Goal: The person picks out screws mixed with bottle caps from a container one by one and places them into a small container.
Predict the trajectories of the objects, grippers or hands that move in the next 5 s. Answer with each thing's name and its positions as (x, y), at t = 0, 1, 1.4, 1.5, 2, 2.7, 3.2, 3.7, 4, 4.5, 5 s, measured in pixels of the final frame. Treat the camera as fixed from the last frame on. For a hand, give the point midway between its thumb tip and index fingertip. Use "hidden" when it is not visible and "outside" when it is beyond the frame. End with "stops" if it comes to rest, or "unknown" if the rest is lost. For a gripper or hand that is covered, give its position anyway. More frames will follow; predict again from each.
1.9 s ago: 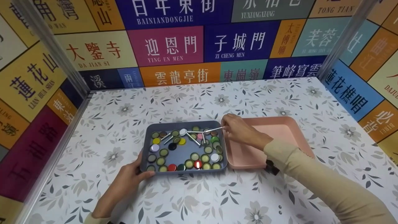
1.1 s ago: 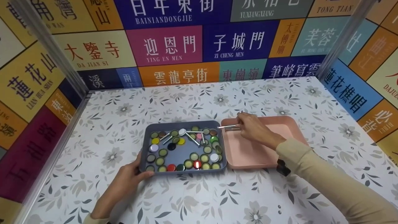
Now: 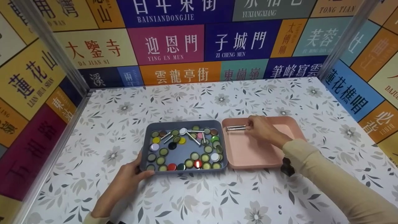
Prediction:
right hand: (251, 127) (249, 129) (249, 129) (249, 129) (248, 127) (242, 122) (234, 122) (226, 125) (221, 126) (214, 130) (207, 134)

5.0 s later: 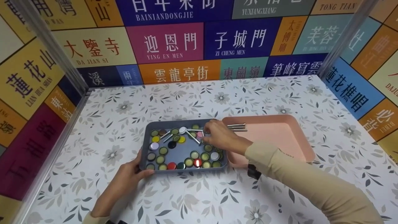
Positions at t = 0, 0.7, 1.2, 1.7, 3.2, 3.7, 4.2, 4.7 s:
long silver screw: (193, 137) (193, 137) (192, 136) (192, 136) (193, 129) (195, 128) (200, 126) (207, 124)
right hand: (207, 133) (202, 138) (204, 139) (203, 140) (207, 132) (210, 125) (213, 122) (219, 119)

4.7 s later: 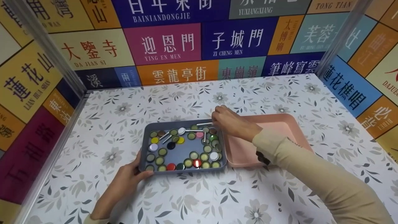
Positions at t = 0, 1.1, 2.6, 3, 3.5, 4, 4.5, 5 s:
long silver screw: (205, 124) (226, 123) (235, 131) stops
right hand: (218, 119) (237, 121) (248, 128) (248, 128) (247, 129) (246, 127) (233, 125) (222, 124)

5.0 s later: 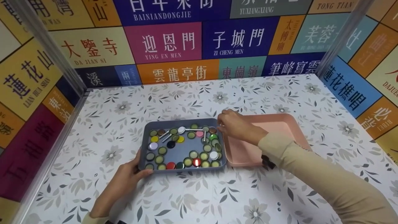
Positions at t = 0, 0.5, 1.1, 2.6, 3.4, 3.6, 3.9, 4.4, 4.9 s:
short silver screw: (205, 136) (205, 136) (205, 136) hidden hidden hidden (201, 133) (200, 130) (204, 127)
right hand: (222, 124) (213, 130) (210, 133) (209, 135) (211, 135) (211, 136) (210, 134) (207, 132) (215, 125)

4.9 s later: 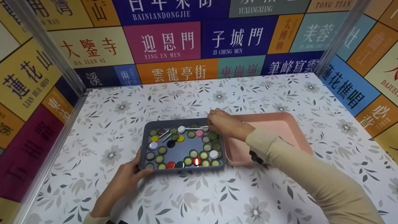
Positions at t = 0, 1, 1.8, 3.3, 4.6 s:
short silver screw: (204, 126) (215, 124) (230, 124) (237, 132) (238, 132)
right hand: (214, 124) (225, 121) (240, 121) (246, 128) (247, 128)

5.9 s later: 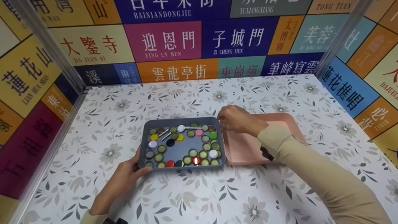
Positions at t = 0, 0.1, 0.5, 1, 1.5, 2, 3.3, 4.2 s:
right hand: (223, 119) (220, 120) (212, 123) (206, 123) (205, 125) (205, 126) (204, 124) (205, 120)

